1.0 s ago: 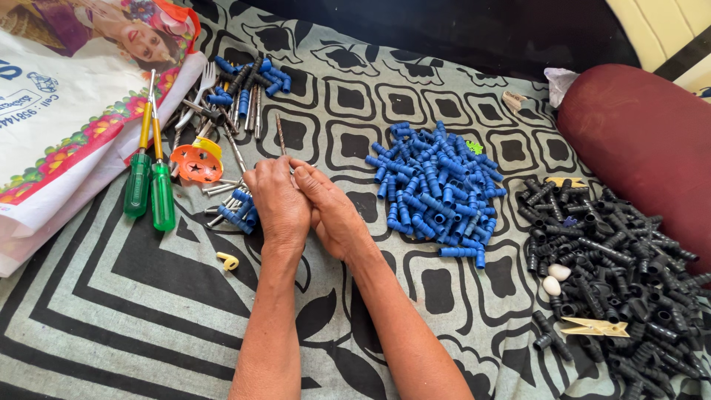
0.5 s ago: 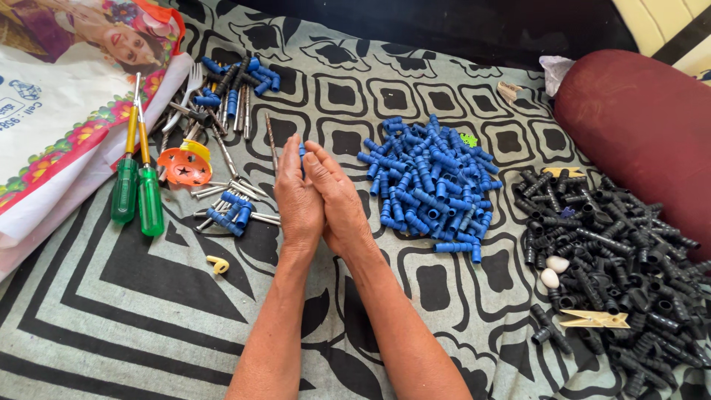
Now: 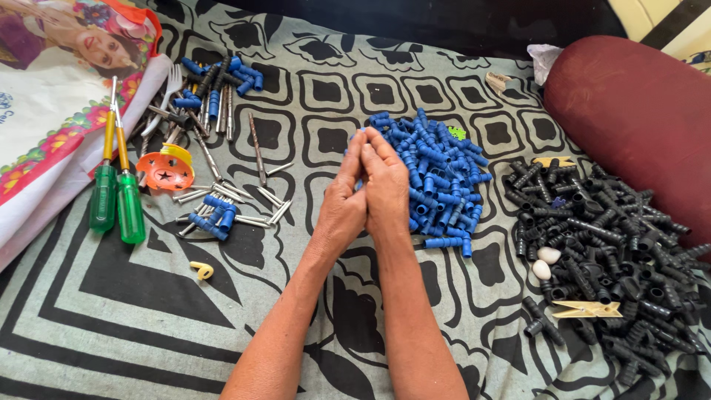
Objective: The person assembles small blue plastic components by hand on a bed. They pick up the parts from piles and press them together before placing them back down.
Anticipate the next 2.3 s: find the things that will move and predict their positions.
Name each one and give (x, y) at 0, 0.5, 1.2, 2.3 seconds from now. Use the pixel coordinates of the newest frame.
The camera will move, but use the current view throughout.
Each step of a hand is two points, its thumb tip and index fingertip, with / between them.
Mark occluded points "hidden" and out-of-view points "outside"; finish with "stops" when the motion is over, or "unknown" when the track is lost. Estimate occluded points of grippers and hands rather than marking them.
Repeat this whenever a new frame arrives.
handful of blue plastic connectors: (359, 142) (402, 161) hidden hidden
left hand: (367, 178)/(357, 129) (399, 202)/(397, 156) (366, 182)/(367, 142) (222, 192)/(226, 179)
right hand: (367, 146)/(363, 130) (423, 153)/(421, 131) (371, 154)/(371, 135) (243, 205)/(236, 188)

